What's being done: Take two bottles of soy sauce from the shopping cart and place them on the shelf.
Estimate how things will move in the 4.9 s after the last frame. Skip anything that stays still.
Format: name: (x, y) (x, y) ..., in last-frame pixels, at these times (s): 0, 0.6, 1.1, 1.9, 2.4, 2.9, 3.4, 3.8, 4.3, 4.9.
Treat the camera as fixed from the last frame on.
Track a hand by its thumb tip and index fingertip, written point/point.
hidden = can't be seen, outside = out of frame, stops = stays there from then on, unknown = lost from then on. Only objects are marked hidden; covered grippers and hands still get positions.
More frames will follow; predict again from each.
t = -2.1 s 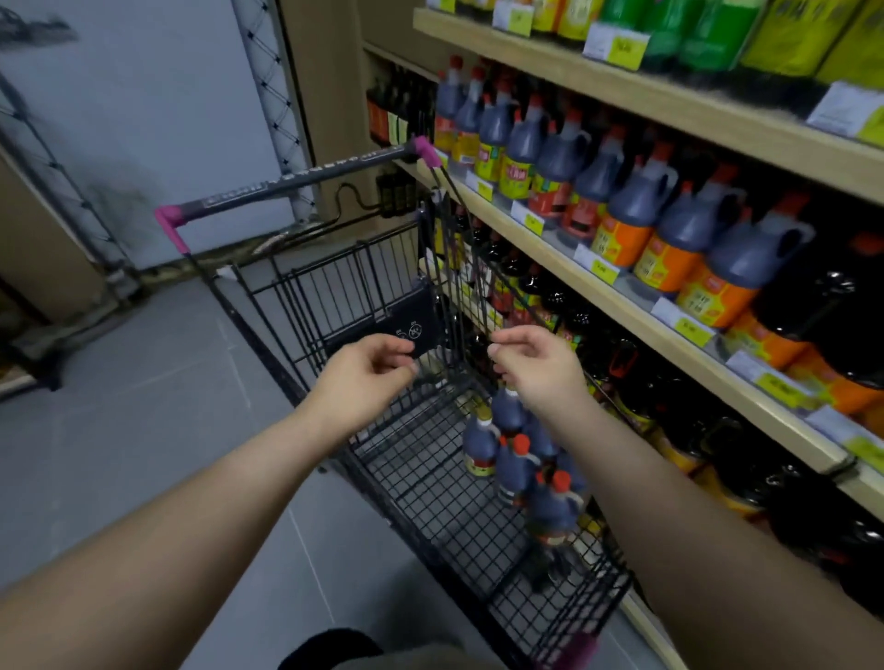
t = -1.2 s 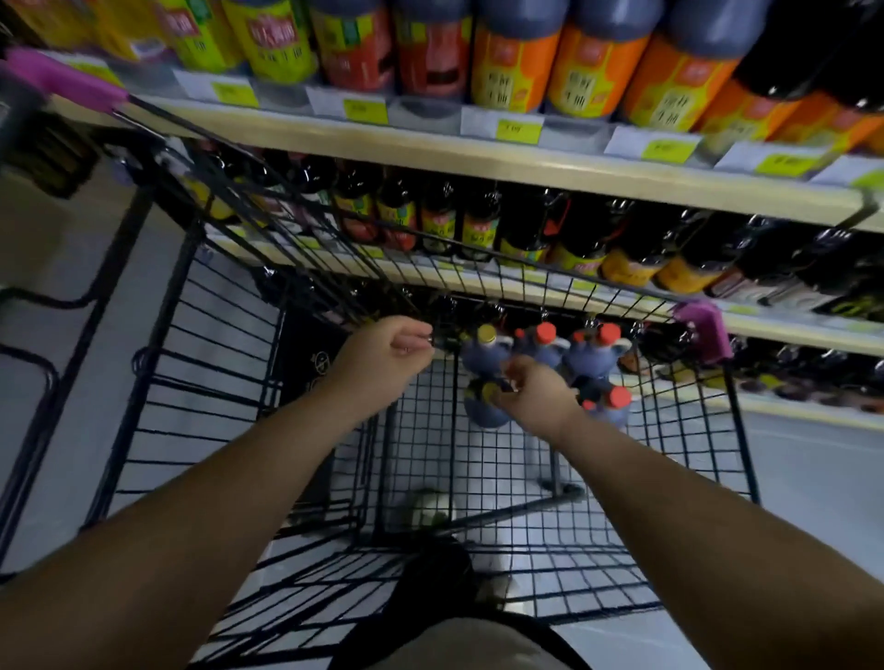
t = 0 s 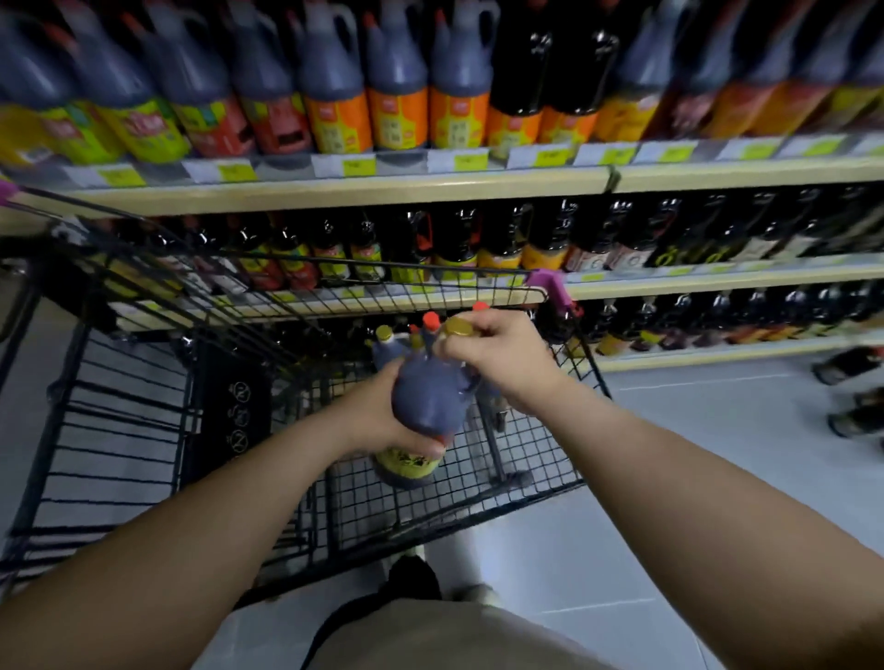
yellow-capped soy sauce bottle with red and yellow label: (425, 407) (477, 376) (473, 360) (483, 386) (486, 385) (476, 379) (489, 378) (668, 381) outside outside
yellow-capped soy sauce bottle with red and yellow label: (389, 351) hidden hidden (390, 356) (393, 348) (393, 374) (387, 383) (527, 380) (880, 358) outside
left hand: (443, 449)/(429, 358) (529, 395)/(493, 344) (469, 348)/(461, 328) (400, 384)/(368, 356) (422, 358)/(376, 341) (414, 386)/(383, 360) (400, 391)/(395, 370) (553, 387)/(548, 362) outside outside
right hand: (433, 345)/(443, 349) (481, 462)/(506, 386) (426, 415)/(450, 388) (435, 397)/(460, 401) (439, 394)/(468, 399) (426, 395)/(455, 397) (432, 401)/(460, 395) (592, 414)/(620, 393) outside outside

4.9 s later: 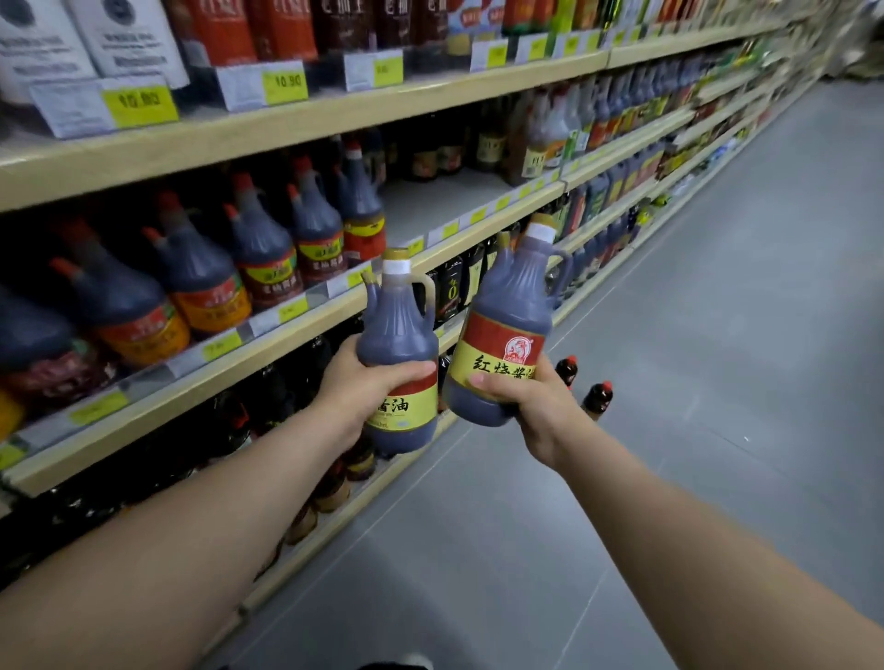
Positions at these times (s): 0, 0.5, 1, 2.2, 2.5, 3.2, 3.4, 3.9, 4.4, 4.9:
yellow-capped soy sauce bottle with red and yellow label: (503, 329) (540, 236) (531, 177) (457, 169) (457, 169) (457, 169) (457, 169) (457, 169) (450, 170) (417, 184)
yellow-capped soy sauce bottle with red and yellow label: (398, 359) (464, 256) (474, 191) (422, 178) (422, 180) (409, 170) (407, 167) (438, 151) stops
left hand: (437, 366)/(400, 337) (494, 267)/(452, 246) (504, 200)/(443, 185) (445, 185)/(394, 182) (433, 214)/(407, 206) (407, 230)/(391, 215) (407, 231)/(394, 218) (458, 213)/(429, 195) (462, 210)/(435, 181) (432, 225)/(398, 200)
right hand: (467, 389)/(482, 349) (518, 282)/(520, 259) (518, 220)/(509, 199) (452, 203)/(467, 175) (453, 222)/(444, 209) (412, 221)/(404, 198) (408, 223)/(399, 206) (472, 186)/(473, 183) (463, 174)/(460, 174) (429, 185)/(425, 186)

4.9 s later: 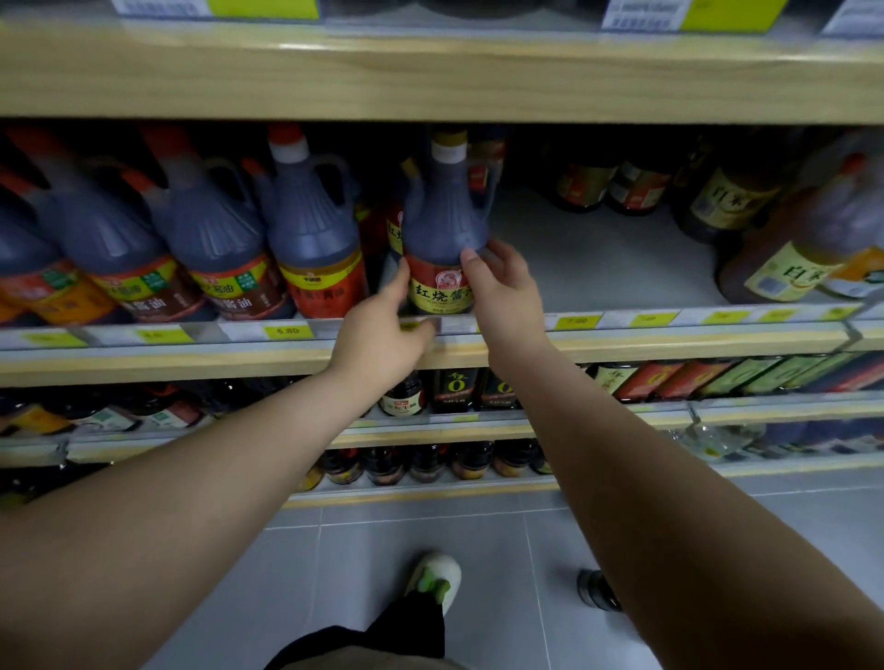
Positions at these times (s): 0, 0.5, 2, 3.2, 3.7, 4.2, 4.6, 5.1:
yellow-capped soy sauce bottle with red and yellow label: (443, 238) (403, 238) hidden hidden hidden outside stops
left hand: (432, 317)/(401, 249) (390, 312)/(363, 258) unknown
right hand: (462, 248)/(476, 240) (425, 259)/(444, 242) unknown

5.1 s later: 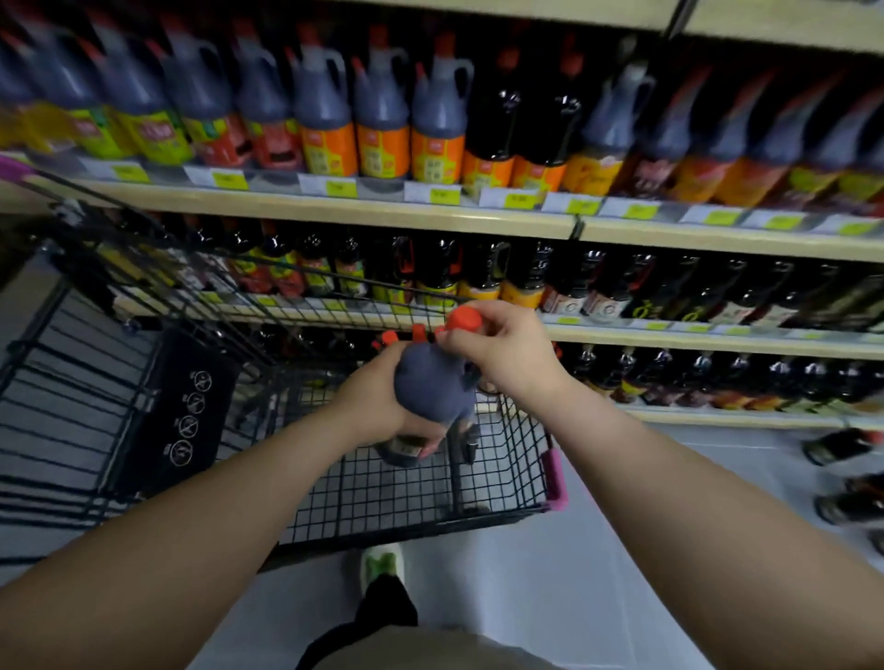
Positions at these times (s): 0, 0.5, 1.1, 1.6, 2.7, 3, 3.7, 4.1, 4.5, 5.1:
red-capped soy sauce bottle with gold and red label: (427, 391) (477, 394) (472, 381) (482, 383) (490, 383) (476, 373) (631, 380) outside outside outside
red-capped soy sauce bottle with gold and red label: (388, 344) hidden hidden (394, 355) (402, 360) (395, 351) (530, 340) (799, 389) outside outside
left hand: (448, 434)/(428, 351) (518, 405)/(490, 370) (471, 372)/(465, 347) (399, 377)/(391, 374) (422, 377)/(392, 358) (410, 369)/(386, 340) (557, 339)/(540, 314) (853, 406)/(807, 363) outside outside
right hand: (437, 334)/(450, 330) (486, 466)/(517, 399) (433, 436)/(464, 403) (435, 403)/(481, 398) (450, 401)/(492, 400) (434, 393)/(478, 392) (572, 390)/(616, 401) outside outside outside

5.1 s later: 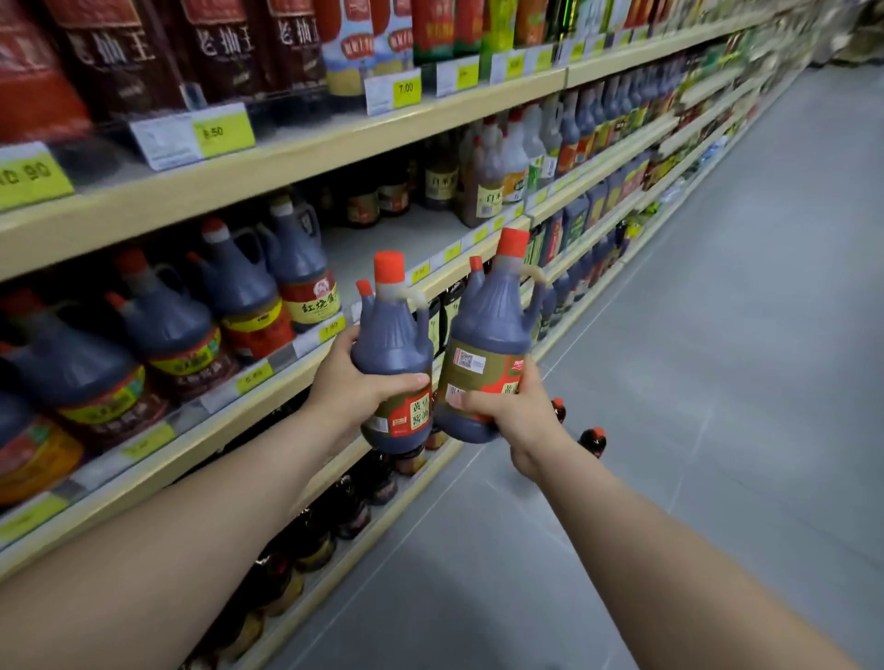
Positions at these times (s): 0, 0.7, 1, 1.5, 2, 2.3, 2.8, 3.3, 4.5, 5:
red-capped soy sauce bottle with gold and red label: (488, 345) (503, 216) (467, 203) (433, 202) (419, 204) (420, 205) (420, 205) (420, 205) (376, 226) (366, 232)
red-capped soy sauce bottle with gold and red label: (392, 359) (444, 244) (410, 221) (384, 221) (376, 220) (379, 223) (368, 212) (362, 213) (362, 213) hidden
left hand: (426, 377)/(384, 330) (477, 264)/(411, 232) (440, 234)/(374, 211) (413, 234)/(353, 218) (403, 228)/(342, 224) (398, 252)/(369, 255) (369, 253)/(348, 243) (377, 270)/(354, 256) (401, 274)/(352, 246) (401, 275)/(378, 267)
right hand: (450, 406)/(482, 360) (484, 272)/(492, 232) (445, 248)/(454, 219) (419, 240)/(434, 207) (416, 244)/(431, 221) (423, 258)/(414, 242) (384, 270)/(370, 243) (392, 274)/(378, 259) (395, 236)/(384, 237) (403, 277)/(390, 271)

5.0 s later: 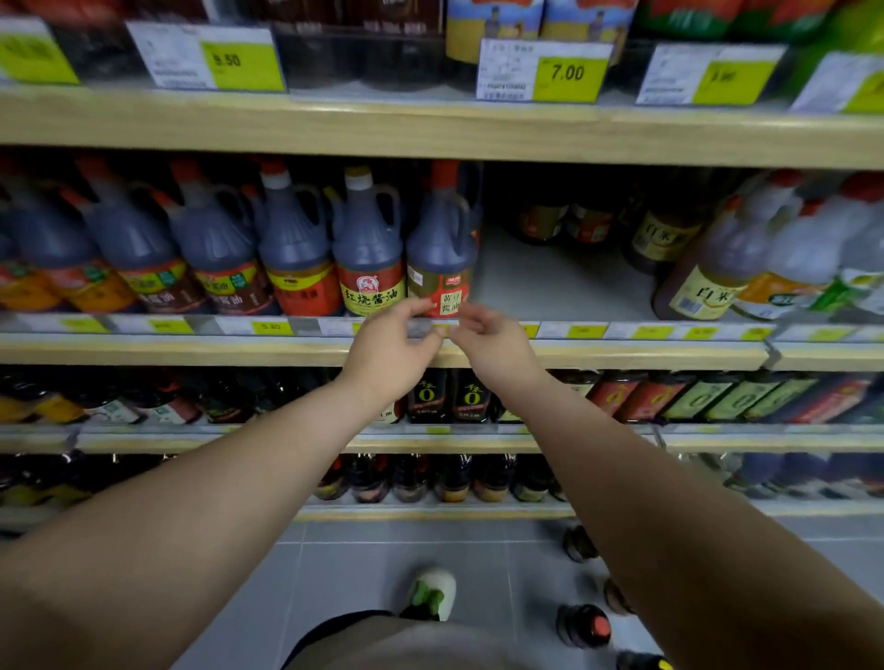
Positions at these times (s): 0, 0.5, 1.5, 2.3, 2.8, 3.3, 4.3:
left hand: (440, 326)/(431, 299) (312, 469)/(312, 446) unknown
right hand: (448, 328)/(451, 311) (361, 474)/(363, 436) unknown

